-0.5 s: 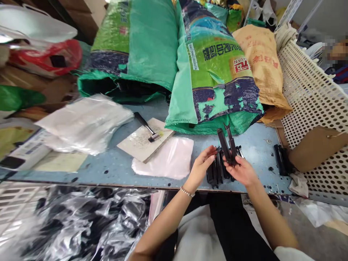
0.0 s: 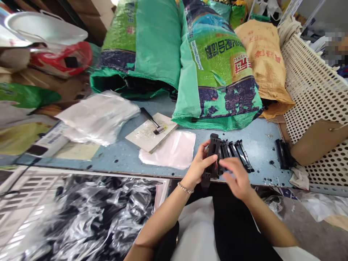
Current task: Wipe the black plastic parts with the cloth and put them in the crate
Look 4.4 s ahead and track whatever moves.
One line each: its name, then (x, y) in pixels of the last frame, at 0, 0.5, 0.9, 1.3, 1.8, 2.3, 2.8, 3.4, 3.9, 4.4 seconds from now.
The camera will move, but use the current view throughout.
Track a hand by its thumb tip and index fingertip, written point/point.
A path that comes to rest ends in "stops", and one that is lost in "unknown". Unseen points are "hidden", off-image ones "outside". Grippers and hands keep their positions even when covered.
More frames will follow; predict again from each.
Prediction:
black plastic part: (206, 154) (206, 154) (206, 154) (206, 154) (206, 154) (206, 154) (206, 154) (206, 154) (214, 151) (200, 159)
black plastic part: (211, 159) (209, 163) (193, 181) (194, 174) (200, 154) (209, 140) (192, 136) (183, 154) (67, 215) hidden
clear plastic bag: hidden hidden hidden hidden hidden (176, 149) (173, 150) (182, 150) (66, 220) hidden
left hand: (219, 155)/(212, 142) (213, 155)/(215, 154) (201, 168)/(208, 172) (189, 158)/(202, 164) (169, 144)/(177, 144) (184, 148)/(182, 151) (168, 149)/(176, 144) (185, 181)/(197, 169) (79, 206)/(76, 208) (157, 163)/(163, 158)
right hand: (221, 174)/(217, 160) (222, 153)/(220, 156) (210, 181)/(204, 175) (213, 172)/(205, 168) (199, 167)/(199, 157) (211, 148)/(209, 150) (194, 144)/(191, 146) (188, 169)/(184, 166) (211, 154)/(205, 147) (207, 171)/(195, 175)

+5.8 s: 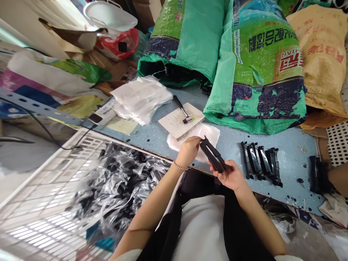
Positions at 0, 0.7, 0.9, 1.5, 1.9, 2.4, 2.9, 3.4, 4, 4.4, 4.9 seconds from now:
black plastic part: (249, 160) (249, 160) (249, 160) (250, 155) (240, 160) (233, 137) (219, 127) (220, 128) (216, 155) (217, 155) (187, 183)
clear plastic bag: (198, 139) (199, 142) (213, 146) hidden hidden hidden hidden hidden hidden hidden hidden
clear plastic bag: hidden hidden hidden (197, 142) (197, 142) (200, 142) (198, 142) (198, 142) (201, 142) (203, 140) (183, 174)
left hand: (195, 143)/(202, 141) (193, 152)/(202, 138) (208, 168)/(222, 157) (136, 176)/(137, 173) (176, 163)/(178, 161) (204, 144)/(202, 149) (193, 146)/(200, 146) (196, 142)/(201, 143) (193, 144)/(203, 133) (196, 156)/(210, 144) (169, 200)/(184, 189)
right hand: (225, 162)/(214, 163) (221, 160)/(211, 163) (221, 158)/(218, 160) (244, 167)/(248, 155) (243, 168)/(246, 160) (237, 147)/(232, 146) (219, 136)/(218, 135) (223, 137)/(221, 137) (223, 158)/(210, 163) (221, 154)/(211, 159) (228, 182)/(223, 166)

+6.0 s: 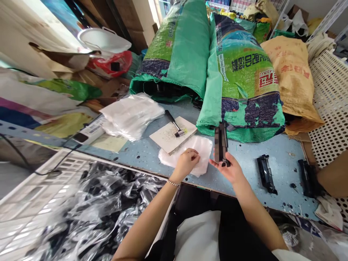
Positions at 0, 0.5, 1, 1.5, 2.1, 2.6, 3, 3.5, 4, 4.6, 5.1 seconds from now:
black plastic part: (221, 144) (215, 149) (210, 166) (226, 185) (218, 179) hidden hidden hidden hidden hidden hidden
black plastic part: (266, 174) (266, 174) (266, 174) (266, 174) (266, 174) (247, 167) (256, 174) (228, 144) (217, 166) (203, 159) hidden
clear plastic bag: (192, 154) (191, 156) (198, 152) (218, 161) (216, 173) hidden hidden hidden hidden hidden hidden
clear plastic bag: hidden hidden hidden hidden (189, 154) (189, 154) (189, 154) (192, 155) (194, 155) (202, 156) hidden
left hand: (197, 156)/(197, 161) (185, 156)/(194, 145) (187, 172)/(196, 155) (203, 166)/(214, 153) (201, 201)/(209, 193) (123, 207)/(115, 210) (203, 158)/(201, 156) (199, 155)/(199, 160) (191, 154)/(199, 143) (205, 189)/(216, 173) (112, 215)/(102, 220)
right hand: (225, 153)/(219, 152) (218, 156)/(213, 156) (214, 167)/(205, 171) (235, 189)/(220, 195) (234, 205)/(229, 178) (245, 178)/(235, 169) (247, 183)/(258, 170) (230, 153)/(223, 154) (224, 171)/(215, 171) (202, 194)/(204, 172) (212, 137)/(212, 136)

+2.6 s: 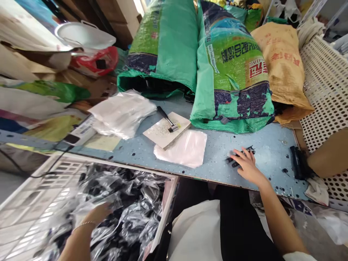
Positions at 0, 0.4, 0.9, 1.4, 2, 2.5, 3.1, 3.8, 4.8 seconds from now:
black plastic part: (241, 157) (250, 163) (220, 135) (212, 158) (197, 151) hidden hidden hidden hidden
clear plastic bag: (184, 148) (184, 148) (187, 148) (188, 148) (196, 147) hidden hidden hidden hidden
left hand: (124, 202)/(116, 206) (197, 150)/(196, 149) (194, 148)/(194, 152) (185, 148)/(193, 136) (201, 178)/(210, 163) (113, 210)/(104, 215) (176, 186)/(179, 185) (236, 156)/(233, 155) (237, 153)/(231, 148)
right hand: (239, 167)/(230, 160) (242, 171)/(252, 158) (223, 144)/(216, 145) (218, 161)/(210, 162) (198, 183)/(198, 163) (206, 130)/(206, 129) (203, 113)/(208, 109) (239, 156)/(238, 149) (243, 130)/(239, 127)

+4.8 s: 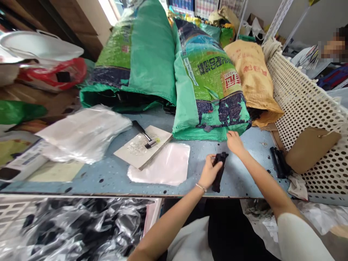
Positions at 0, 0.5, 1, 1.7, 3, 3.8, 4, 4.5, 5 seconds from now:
black plastic part: (219, 171) (224, 179) (225, 175) stops
black plastic part: hidden hidden hidden (206, 162) (202, 168) (215, 174) stops
green printed woven sack: (209, 81) (209, 81) (209, 81) (209, 81) (209, 81) (205, 70) (206, 72) (208, 91) (206, 96)
left hand: (221, 162)/(216, 157) (218, 173)/(222, 161) (212, 163)/(211, 154) (215, 159)/(209, 155) (204, 160)/(198, 152) (176, 78)/(180, 77) (189, 90)/(191, 90) (196, 104)/(196, 102) (190, 67)/(180, 71)

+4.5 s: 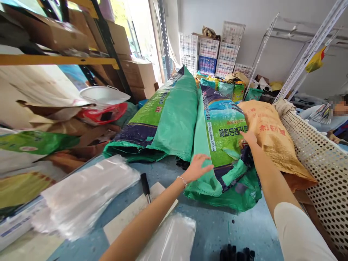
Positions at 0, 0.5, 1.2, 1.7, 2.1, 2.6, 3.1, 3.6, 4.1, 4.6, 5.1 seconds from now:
black plastic part: hidden hidden hidden hidden hidden (229, 190) (229, 190) (229, 199) (218, 255) outside outside
green printed woven sack: (223, 144) (220, 151) (219, 150) (217, 148) (222, 145) (222, 139) (219, 141) (223, 145) (223, 149) stops
left hand: (211, 167)/(211, 161) (208, 123)/(199, 124) (205, 110)/(203, 109) (216, 118)/(211, 112) (209, 199)/(216, 188) unknown
right hand: (241, 132)/(246, 132) (239, 151)/(240, 155) (233, 155)/(234, 160) (232, 151)/(233, 154) (240, 182)/(235, 184) (237, 154)/(241, 147) (241, 157)/(239, 158) (238, 185)/(231, 180) outside outside outside

